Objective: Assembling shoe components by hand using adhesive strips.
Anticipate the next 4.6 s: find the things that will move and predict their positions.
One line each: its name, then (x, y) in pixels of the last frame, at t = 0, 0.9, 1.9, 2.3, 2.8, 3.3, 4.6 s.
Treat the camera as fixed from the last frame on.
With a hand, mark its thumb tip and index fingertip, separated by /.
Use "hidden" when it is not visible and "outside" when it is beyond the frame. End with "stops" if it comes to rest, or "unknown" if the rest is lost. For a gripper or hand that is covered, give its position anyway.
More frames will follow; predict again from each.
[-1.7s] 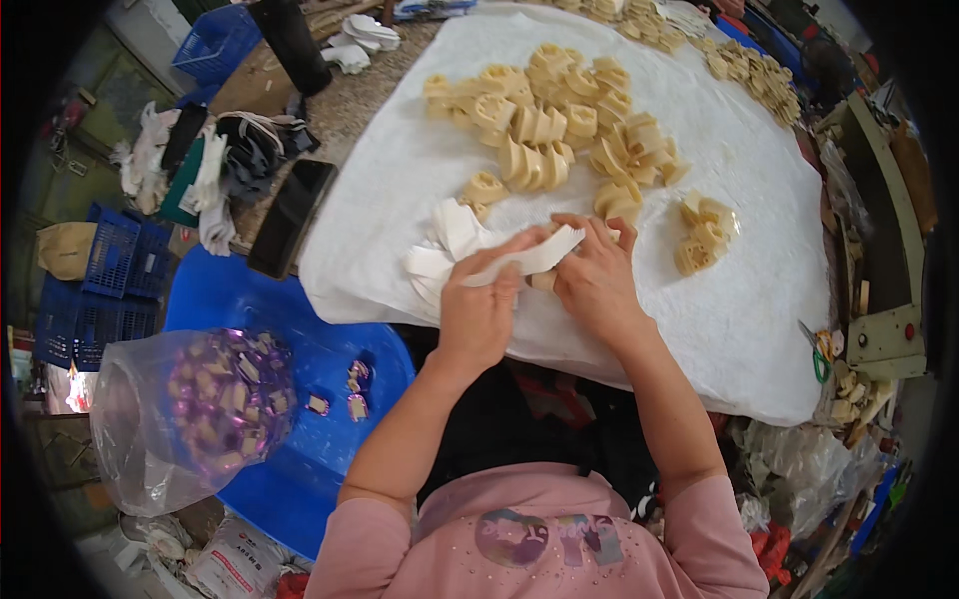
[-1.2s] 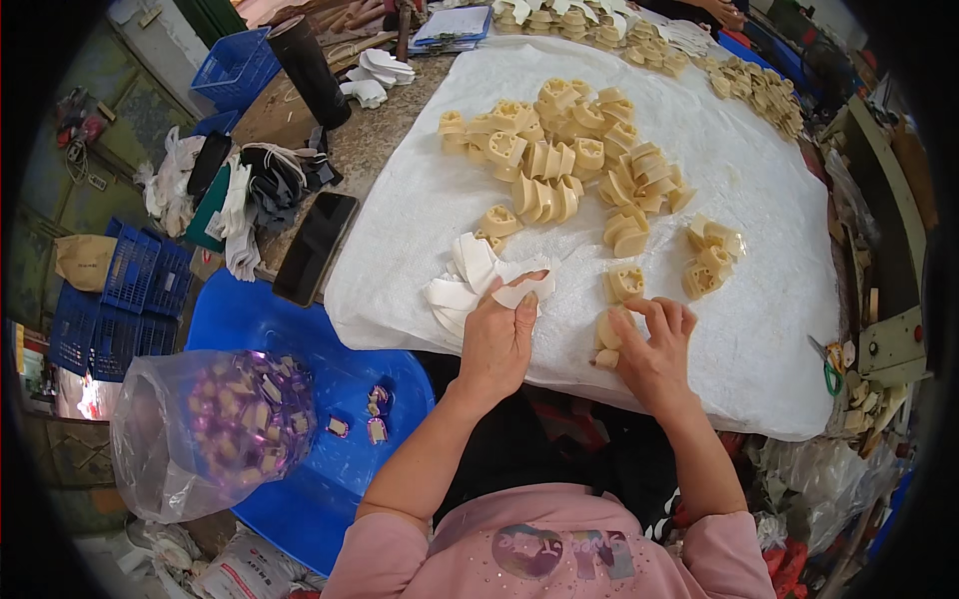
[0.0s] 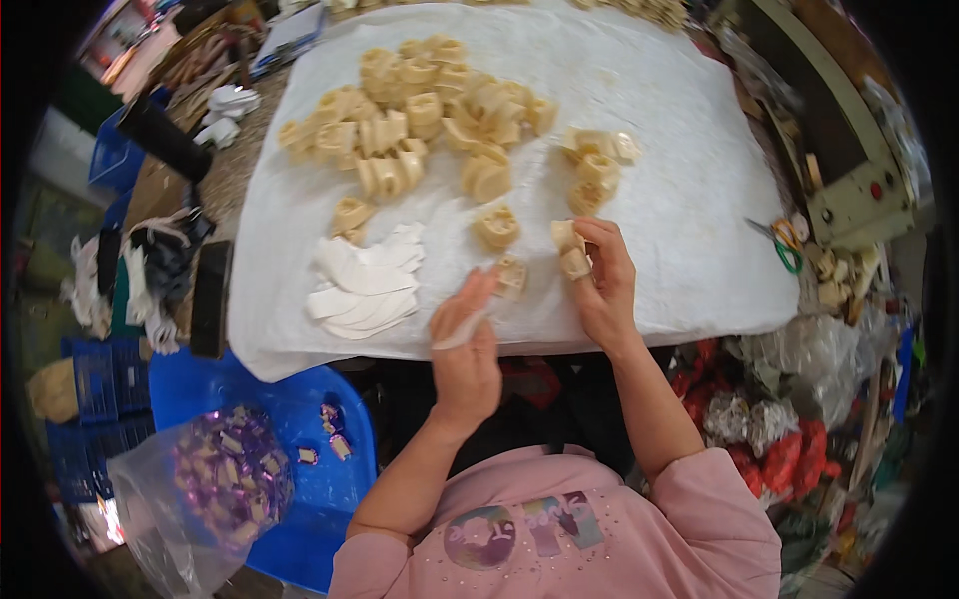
curved white and purple strip: (463, 331) (464, 324) (474, 329) (490, 336) (514, 355) hidden (502, 364)
beige plastic shoe heel: (565, 235) (516, 346) (511, 337) (510, 333) (524, 346) hidden (524, 351)
left hand: (495, 323)/(501, 280) (468, 331)/(495, 303) (460, 343)/(475, 312) (482, 341)/(488, 323) (507, 354)/(507, 342) (522, 357)/(512, 363) (514, 365)/(513, 367)
right hand: (568, 253)/(573, 227) (525, 345)/(535, 321) (528, 350)/(531, 337) (537, 356)/(529, 348) (531, 357)/(524, 345) (524, 381)/(516, 366) (556, 356)/(522, 332)

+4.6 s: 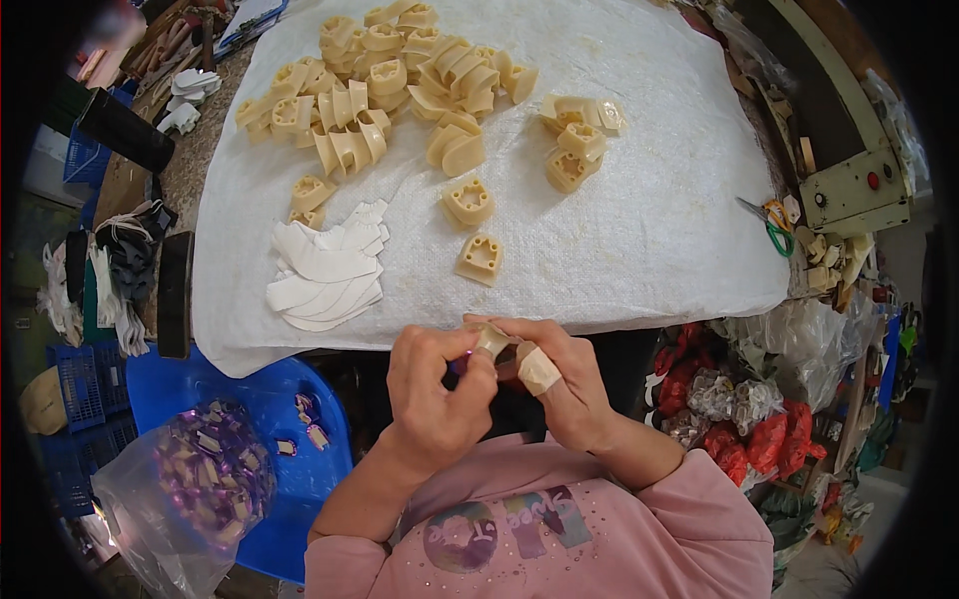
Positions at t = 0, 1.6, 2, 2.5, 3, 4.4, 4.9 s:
curved white and purple strip: (468, 356) (479, 345) (481, 348) (475, 343) (473, 358) (459, 332) (490, 329)
beige plastic shoe heel: (491, 341) (498, 347) (510, 336) (488, 365) (501, 367) (488, 342) (476, 332)
left hand: (482, 357)/(480, 360) (488, 340)/(474, 332) (461, 383)/(474, 321) (470, 353)/(469, 295) (481, 379)/(477, 301) (482, 364)/(437, 266) (513, 362)/(469, 287)
right hand: (527, 348)/(490, 320) (505, 364)/(500, 328) (512, 355)/(504, 292) (490, 357)/(470, 321) (488, 357)/(459, 348) (501, 326)/(472, 305) (501, 339)/(498, 314)

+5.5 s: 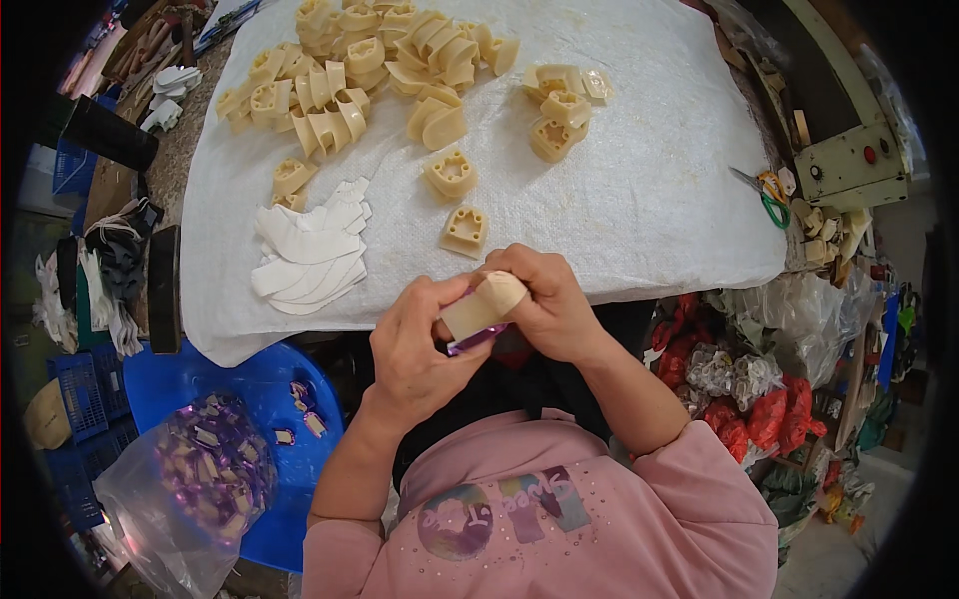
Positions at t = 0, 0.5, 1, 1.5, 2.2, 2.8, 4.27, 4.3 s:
curved white and purple strip: (474, 341) (491, 280) (465, 273) (308, 363) (298, 375) stops
beige plastic shoe heel: (469, 316) (481, 310) (458, 304) (305, 377) (299, 384) stops
beige plastic shoe heel: (463, 231) (463, 231) (463, 231) (463, 231) (463, 231) (463, 231) (473, 221) (474, 214)
left hand: (487, 327)/(465, 284) (508, 309)/(462, 293) (469, 300)/(432, 289) (310, 378)/(281, 369) (326, 290)/(313, 272) (329, 291)/(317, 273) (355, 286)/(388, 248) (352, 286)/(385, 246)
right hand: (484, 286)/(480, 284) (504, 272)/(471, 276) (480, 274)/(452, 262) (378, 255)/(356, 229) (332, 230)/(324, 224) (327, 225)/(325, 222) (494, 241)/(475, 213) (497, 235)/(480, 208)

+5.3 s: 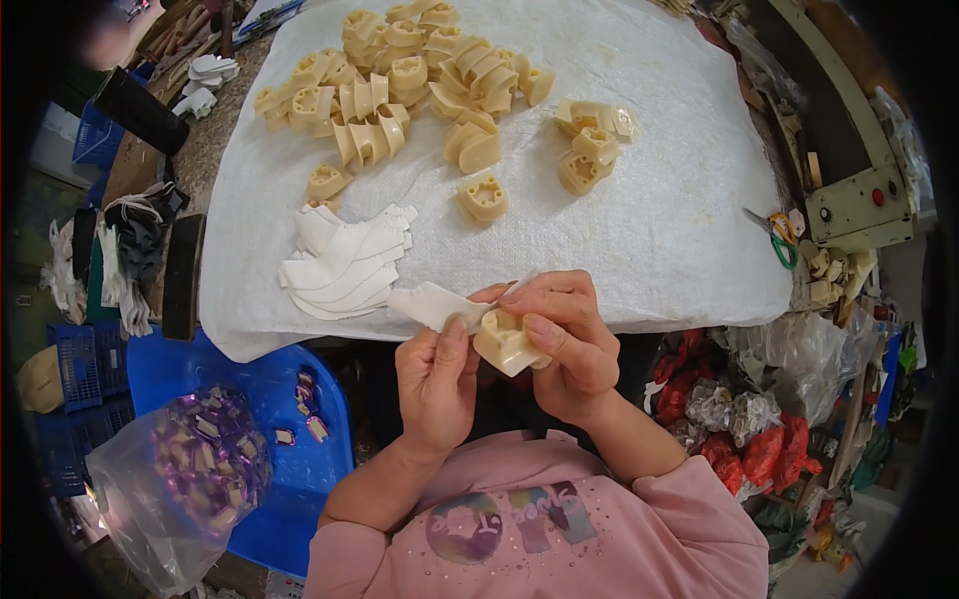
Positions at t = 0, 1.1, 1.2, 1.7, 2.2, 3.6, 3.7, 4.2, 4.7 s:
curved white and purple strip: (445, 308) (463, 321) (467, 321) (503, 330) (509, 356) (487, 364) (469, 369) (494, 374) (478, 339)
beige plastic shoe heel: (506, 341) (488, 313) (488, 308) (520, 323) hidden (496, 338) (491, 351) (505, 351) (499, 327)
left hand: (452, 322)/(491, 290) (466, 323)/(473, 304) (468, 321)/(472, 298) (494, 329)/(492, 317) (520, 355)/(504, 357) (482, 351)/(483, 352) (478, 361)/(473, 361) (502, 361)/(492, 365) (504, 342)/(490, 331)
right hand: (511, 334)/(522, 323) (517, 334)/(506, 323) (513, 332)/(505, 320) (513, 338)/(511, 323) (511, 363)/(505, 346) (523, 338)/(503, 322) (525, 331)/(501, 320) (502, 340)/(489, 298) (509, 334)/(508, 314)

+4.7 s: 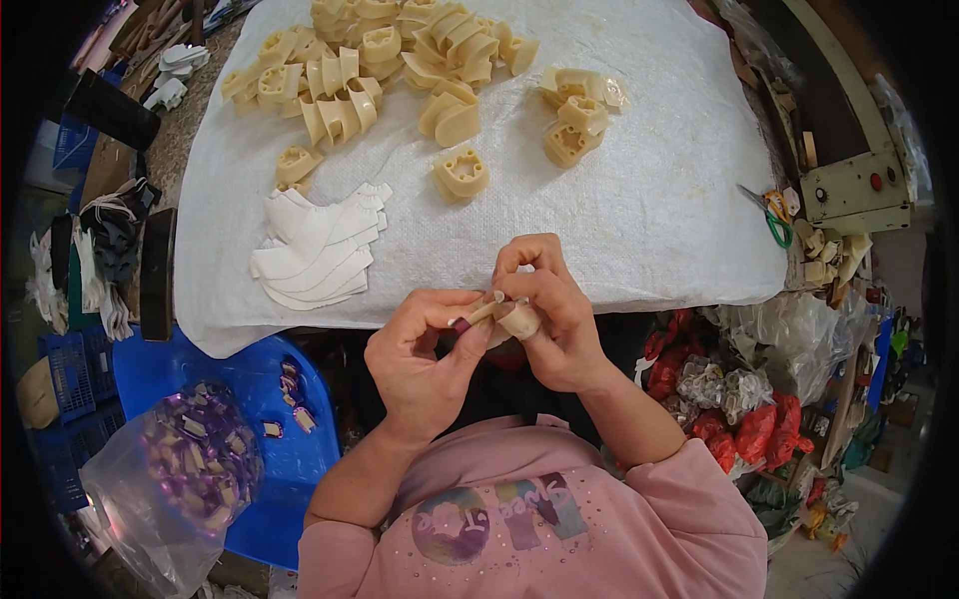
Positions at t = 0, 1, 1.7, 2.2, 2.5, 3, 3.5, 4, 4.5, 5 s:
curved white and purple strip: (462, 323) (464, 318) (504, 376) (455, 322) (455, 288) (491, 301) (476, 338) (475, 286) (464, 283) (287, 357)
beige plastic shoe heel: (484, 310) (491, 326) (492, 348) (479, 324) (471, 311) (478, 301) (477, 314) (481, 315) (459, 318) (283, 374)
left hand: (490, 326)/(474, 315) (464, 332)/(474, 260) (479, 353)/(482, 275) (463, 323)/(454, 269) (390, 307)/(445, 233) (508, 331)/(464, 256) (486, 329)/(478, 277) (507, 319)/(465, 292) (494, 314)/(445, 296) (299, 371)/(269, 361)
right hand: (495, 317)/(493, 297) (493, 346)/(495, 270) (474, 333)/(464, 334) (487, 345)/(457, 299) (497, 302)/(460, 273) (505, 294)/(500, 281) (495, 286)/(492, 288) (499, 290)/(470, 284) (484, 296)/(462, 275) (392, 258)/(373, 233)

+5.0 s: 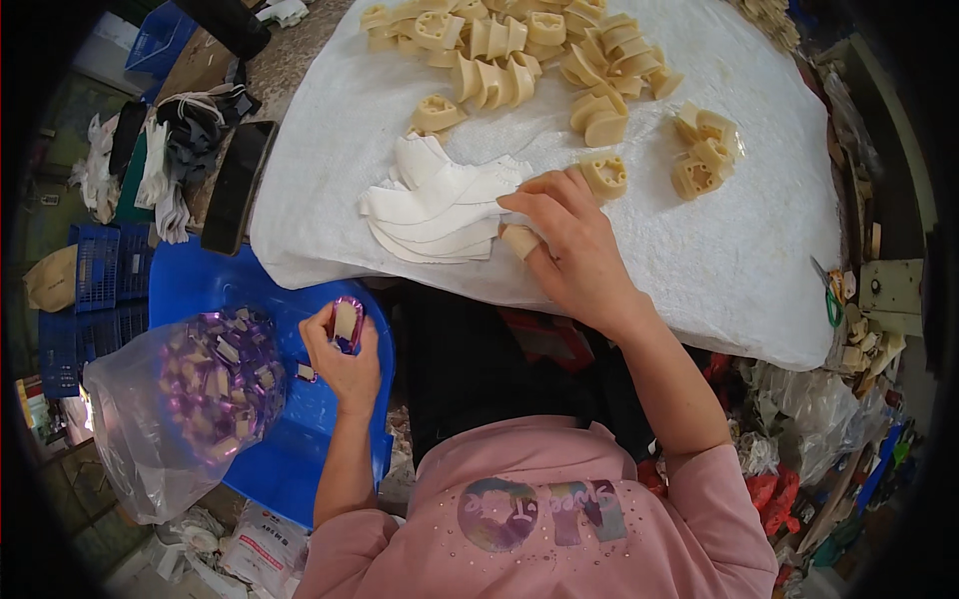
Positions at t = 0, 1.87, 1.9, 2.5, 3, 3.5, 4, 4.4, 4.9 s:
curved white and purple strip: hidden (553, 283) (559, 283) (558, 268) (582, 178) (634, 200) (526, 242) (549, 275) (548, 288)
beige plastic shoe heel: (604, 175) (604, 175) (604, 175) (604, 175) (631, 209) (651, 237) (644, 261) (597, 320) (600, 318)
left hand: (364, 323)/(335, 306) (463, 262)/(479, 206) (457, 260)/(473, 206) (563, 293)/(574, 254) (570, 178)/(589, 159) (629, 198)/(635, 178) (506, 241)/(536, 216) (548, 286)/(581, 263) (557, 306)/(582, 276)
right hand: (517, 237)/(507, 207) (575, 279)/(570, 227) (580, 280)/(573, 232) (588, 260)/(582, 230) (590, 186)/(590, 168) (654, 237)/(651, 202) (647, 283)/(665, 239) (607, 316)/(632, 302) (603, 309)/(633, 293)

